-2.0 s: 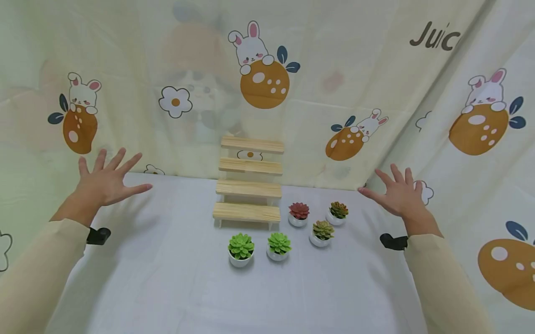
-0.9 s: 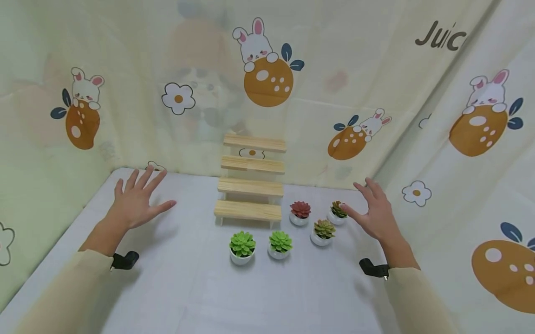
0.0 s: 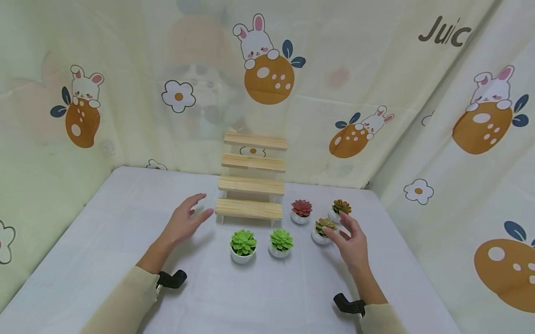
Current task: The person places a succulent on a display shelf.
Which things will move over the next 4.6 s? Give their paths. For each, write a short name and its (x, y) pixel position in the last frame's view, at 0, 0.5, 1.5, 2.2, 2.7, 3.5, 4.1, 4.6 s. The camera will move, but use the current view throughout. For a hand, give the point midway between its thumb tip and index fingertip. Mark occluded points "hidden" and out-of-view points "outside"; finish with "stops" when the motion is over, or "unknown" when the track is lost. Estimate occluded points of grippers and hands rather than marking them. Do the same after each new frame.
olive-green succulent in white pot: (324, 231) (324, 231) (325, 231) (324, 230) (324, 229) (320, 212) (303, 188) (289, 174)
left hand: (220, 201) (225, 201) (231, 202) stops
right hand: (339, 218) (335, 223) (332, 228) (330, 230) (329, 227) (324, 214) (309, 190) (295, 177)

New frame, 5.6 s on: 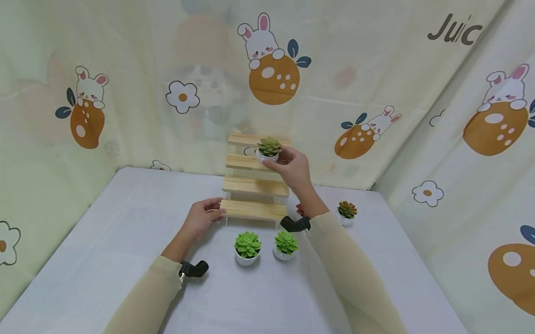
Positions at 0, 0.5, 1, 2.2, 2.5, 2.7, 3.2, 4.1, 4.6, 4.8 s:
olive-green succulent in white pot: (268, 149) (259, 140) (256, 132) (247, 127) stops
right hand: (275, 154) (266, 144) (264, 137) (256, 133) (256, 134) (256, 134) (265, 139) (300, 175) (319, 198) (331, 204)

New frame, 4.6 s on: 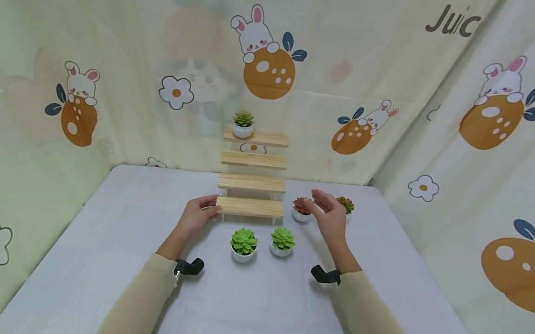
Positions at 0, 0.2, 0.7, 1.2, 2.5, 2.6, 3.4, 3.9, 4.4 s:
orange-brown succulent in white pot: (345, 207) (345, 207) (345, 207) (342, 208) (343, 208) (342, 208) (336, 201) (330, 193) (319, 185)
right hand: (316, 194) (328, 200) (353, 206) (354, 205) (348, 209) (348, 209) (341, 201) (335, 194) (325, 186)

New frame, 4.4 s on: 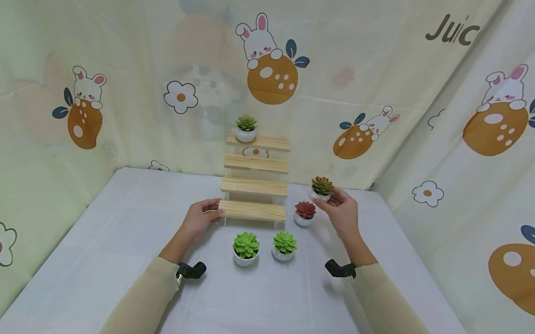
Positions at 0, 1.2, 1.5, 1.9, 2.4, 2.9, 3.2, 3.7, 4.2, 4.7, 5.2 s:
orange-brown succulent in white pot: (321, 189) (299, 160) (291, 154) (284, 148) (281, 141) (281, 134) stops
right hand: (327, 190) (304, 164) (298, 159) (292, 153) (289, 145) (288, 138) (286, 137) (285, 137) (286, 137) (289, 138) (294, 153)

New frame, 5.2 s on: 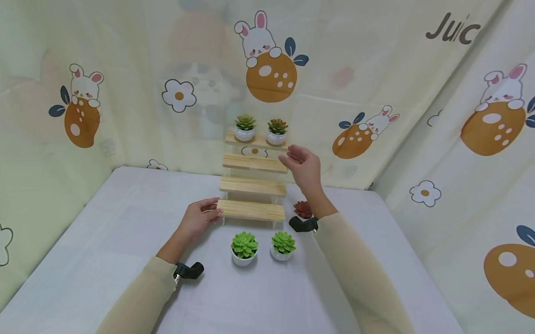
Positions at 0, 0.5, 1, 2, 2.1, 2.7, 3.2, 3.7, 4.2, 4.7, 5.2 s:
small bright green succulent in white pot: (283, 246) (283, 246) (283, 246) (283, 246) (283, 246) (283, 246) (282, 247) (282, 239) (276, 225) (270, 215) (265, 205)
right hand: (293, 152) (294, 179) (293, 206) (293, 241) (292, 242) (289, 244) (289, 244) (289, 237) (284, 225) (278, 214) (272, 206)

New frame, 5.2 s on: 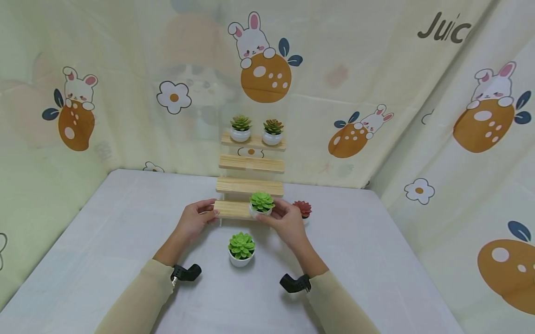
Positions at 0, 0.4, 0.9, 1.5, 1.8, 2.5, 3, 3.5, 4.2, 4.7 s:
small bright green succulent in white pot: (262, 205) (255, 197) (251, 186) (243, 174) (243, 170) (239, 159) (237, 153) stops
right hand: (269, 205) (264, 199) (259, 188) (252, 175) (252, 172) (248, 161) (246, 157) stops

